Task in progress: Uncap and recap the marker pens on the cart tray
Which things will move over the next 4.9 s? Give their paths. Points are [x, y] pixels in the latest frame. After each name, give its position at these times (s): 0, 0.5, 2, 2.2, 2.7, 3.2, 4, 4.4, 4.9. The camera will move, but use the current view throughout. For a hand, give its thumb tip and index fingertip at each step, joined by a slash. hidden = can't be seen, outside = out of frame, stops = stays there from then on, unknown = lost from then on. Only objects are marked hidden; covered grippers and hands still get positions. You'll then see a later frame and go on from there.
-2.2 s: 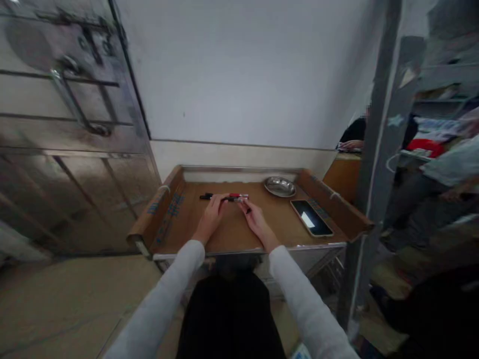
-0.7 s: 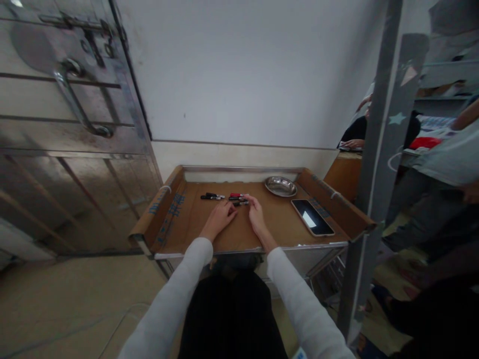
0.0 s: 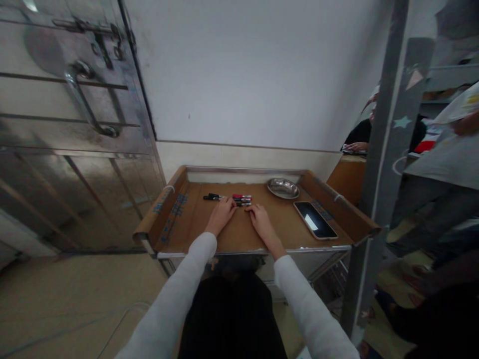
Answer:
black marker pen: [213, 198] [214, 198] [238, 202] [236, 202] [241, 207] stops
black marker pen: [218, 195] [218, 195] [218, 195] [218, 195] [218, 195] [218, 195] [219, 196] [217, 200] [243, 204]
left hand: [234, 207]/[235, 207] [225, 200]/[227, 200] [235, 206]/[239, 196] [230, 202]/[232, 194] [237, 213]/[239, 211] [237, 213]/[239, 212] [220, 200]/[224, 193] [217, 200]/[217, 200] [242, 209]/[243, 200]
right hand: [251, 212]/[245, 211] [251, 206]/[245, 204] [246, 203]/[242, 202] [247, 204]/[246, 202] [248, 206]/[246, 204] [244, 214]/[238, 214] [252, 208]/[248, 206] [257, 205]/[252, 205] [250, 206]/[245, 205]

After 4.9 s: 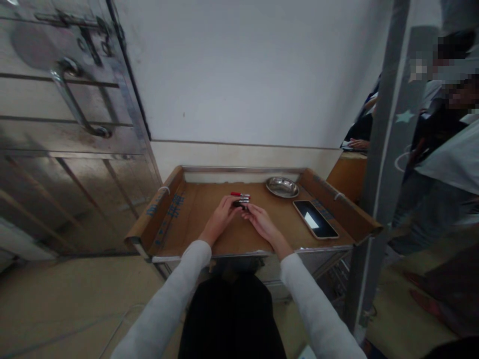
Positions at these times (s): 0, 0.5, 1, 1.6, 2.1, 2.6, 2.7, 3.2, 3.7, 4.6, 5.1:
left hand: [239, 209]/[240, 200] [239, 211]/[239, 205] [234, 207]/[236, 203] [233, 211]/[235, 210] [237, 214]/[238, 212] [220, 205]/[222, 202] [212, 206]/[214, 204] [212, 209]/[213, 208] [228, 212]/[232, 210] [237, 205]/[238, 204] [241, 214]/[240, 211]
right hand: [247, 206]/[242, 205] [246, 206]/[242, 206] [252, 206]/[252, 202] [239, 216]/[235, 215] [242, 214]/[239, 215] [256, 209]/[254, 206] [261, 211]/[259, 207] [259, 213]/[260, 207] [251, 211]/[248, 210] [242, 205]/[239, 204] [256, 203]/[252, 203]

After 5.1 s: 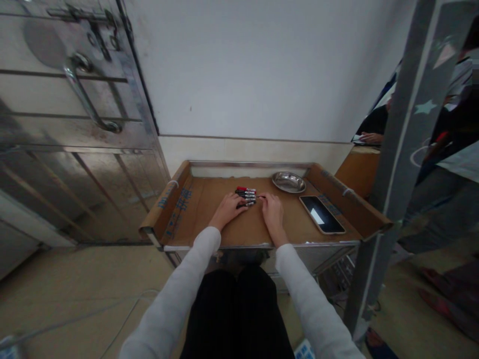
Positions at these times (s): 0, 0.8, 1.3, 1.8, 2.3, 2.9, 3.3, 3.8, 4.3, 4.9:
black marker pen: [246, 197] [246, 197] [245, 199] [247, 198] [247, 200] [245, 199] [221, 195] [215, 193] stops
black marker pen: [245, 203] [222, 191] [217, 191] stops
left hand: [248, 208]/[246, 205] [225, 193]/[224, 192] [238, 202]/[240, 199] [243, 204]/[245, 206] [248, 208]/[250, 201] [244, 203]/[246, 201] [224, 196]/[225, 196] [218, 195]/[220, 191] [239, 198]/[241, 197] [243, 197]/[247, 193]
right hand: [263, 198]/[259, 198] [256, 202]/[250, 200] [253, 203]/[254, 202] [248, 204]/[247, 205] [260, 198]/[256, 198] [255, 201]/[250, 195] [255, 201]/[249, 196] [253, 200]/[252, 198] stops

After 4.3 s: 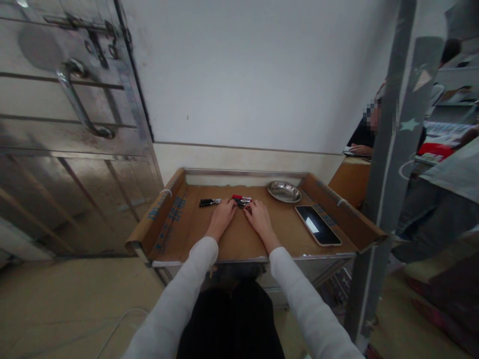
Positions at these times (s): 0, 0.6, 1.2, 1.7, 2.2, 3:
black marker pen: [242, 204] [242, 204] [241, 211] [213, 206] [210, 203] [210, 203]
left hand: [235, 208]/[237, 207] [238, 207]/[243, 203] [241, 212]/[242, 211] [215, 207]/[217, 206] [226, 204]/[231, 203] [238, 204]/[240, 204]

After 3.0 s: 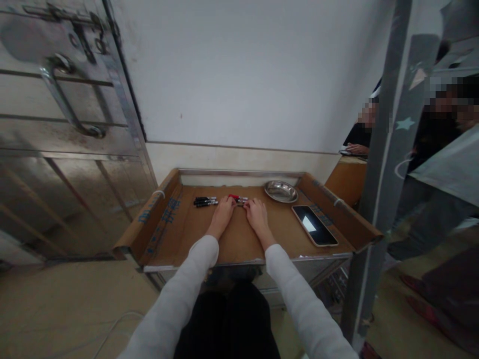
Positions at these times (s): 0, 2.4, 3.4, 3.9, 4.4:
black marker pen: [238, 202] hidden [206, 206] stops

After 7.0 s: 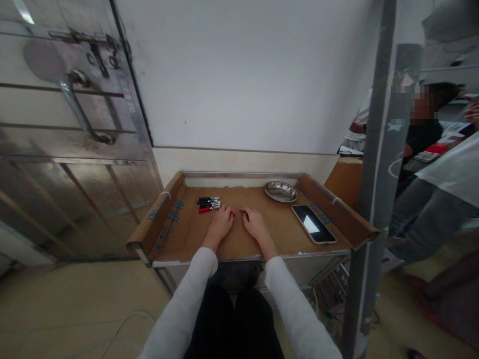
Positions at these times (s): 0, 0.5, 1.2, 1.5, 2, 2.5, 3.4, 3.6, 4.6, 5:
red marker pen: [209, 209] [209, 209] [209, 210] [212, 210] [240, 206] [241, 203] [238, 204] stops
left hand: [230, 215]/[234, 215] [231, 215]/[234, 216] [213, 211]/[211, 207] [215, 212]/[211, 210] [243, 208]/[243, 207] [240, 203]/[241, 200] [234, 206]/[237, 205] [233, 204]/[236, 204] [231, 204]/[233, 205] [213, 210]/[215, 207]
right hand: [246, 215]/[240, 210] [245, 215]/[239, 211] [246, 214]/[240, 210] [247, 212]/[242, 210] [242, 200]/[240, 207] [248, 197]/[243, 201] [239, 212]/[234, 211] [239, 214]/[237, 211] [246, 206]/[244, 206] [247, 207]/[244, 208]

